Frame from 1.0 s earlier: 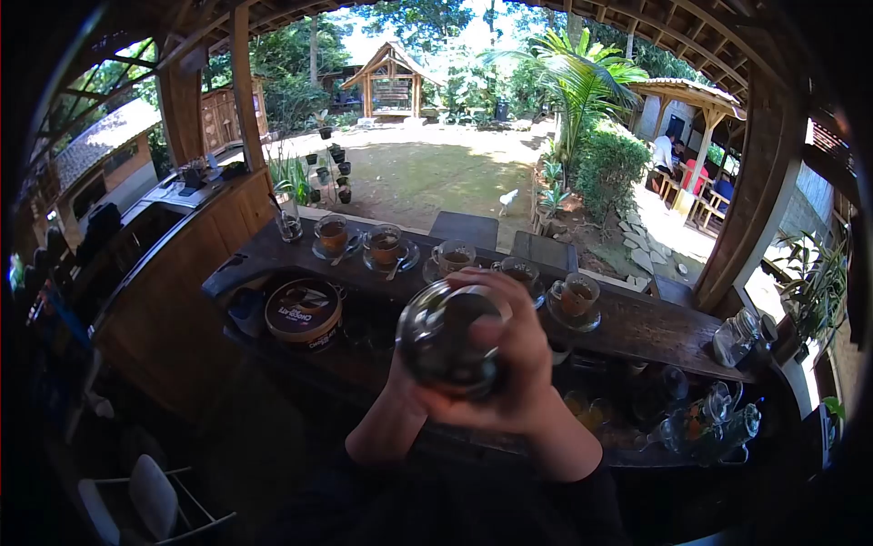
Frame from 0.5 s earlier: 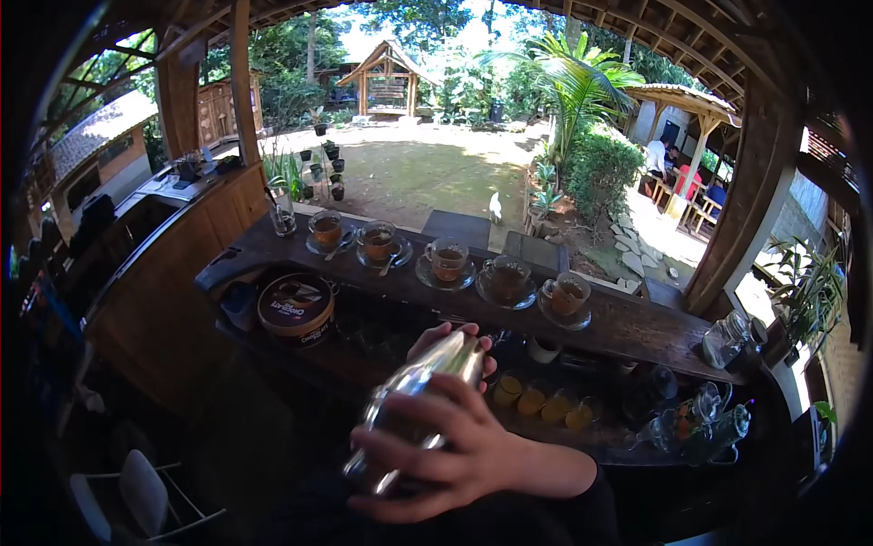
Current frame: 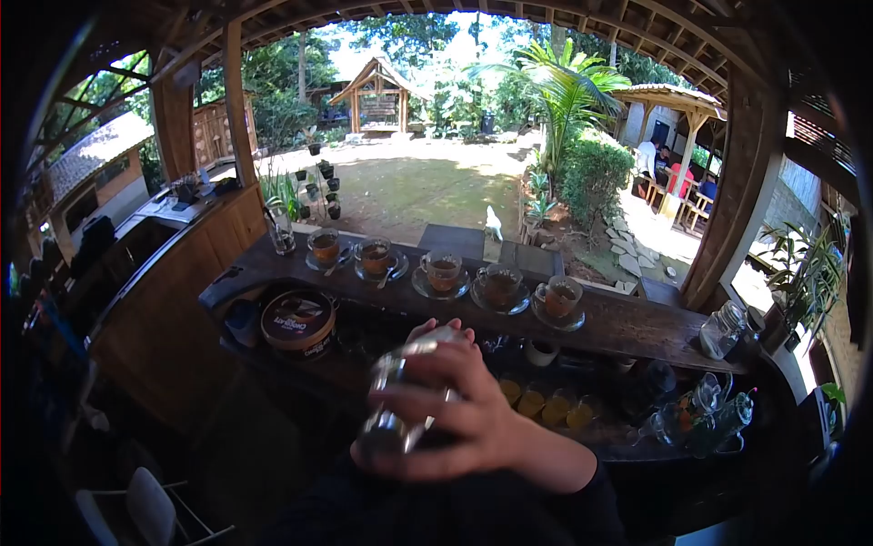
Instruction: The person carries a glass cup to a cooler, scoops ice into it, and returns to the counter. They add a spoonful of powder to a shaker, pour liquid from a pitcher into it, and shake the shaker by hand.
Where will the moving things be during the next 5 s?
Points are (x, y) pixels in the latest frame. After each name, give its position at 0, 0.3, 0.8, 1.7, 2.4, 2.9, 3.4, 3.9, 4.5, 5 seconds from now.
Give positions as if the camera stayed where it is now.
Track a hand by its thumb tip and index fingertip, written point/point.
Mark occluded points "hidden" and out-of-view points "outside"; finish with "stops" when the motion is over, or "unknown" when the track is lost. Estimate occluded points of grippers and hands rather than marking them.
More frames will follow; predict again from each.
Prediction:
stainless steel cocktail shaker: (406, 393) (436, 345) (435, 372) (432, 341) (410, 359) (408, 305) (396, 278) (417, 316) (434, 325) (431, 267)
left hand: (426, 322)/(452, 321) (423, 318)/(433, 314) (420, 324)/(450, 317) (402, 314)/(414, 294) (460, 302)/(479, 289) (438, 296)/(467, 282) (448, 273)/(475, 263) (454, 260)/(483, 247) (445, 247)/(469, 240) (453, 229)/(475, 214)
right hand: (405, 448)/(378, 455) (415, 408)/(418, 387) (428, 424)/(443, 419) (422, 387)/(430, 364) (411, 399)/(383, 395) (413, 344)/(398, 311) (406, 321)/(378, 277) (395, 399)/(355, 383) (396, 448)/(350, 446) (411, 346)/(374, 318)

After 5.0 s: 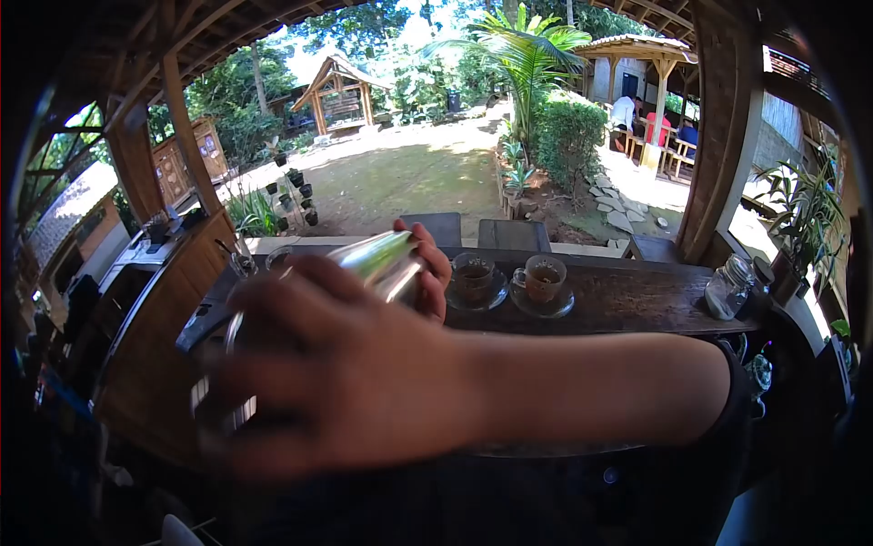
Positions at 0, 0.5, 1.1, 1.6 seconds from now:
stainless steel cocktail shaker: (321, 314) (317, 298) (356, 436) (371, 461)
left hand: (372, 240)/(391, 218) (420, 250)/(439, 229) (348, 295)/(364, 293) (360, 332)/(376, 321)
right hand: (285, 441)/(222, 421) (343, 367)/(281, 332) outside outside

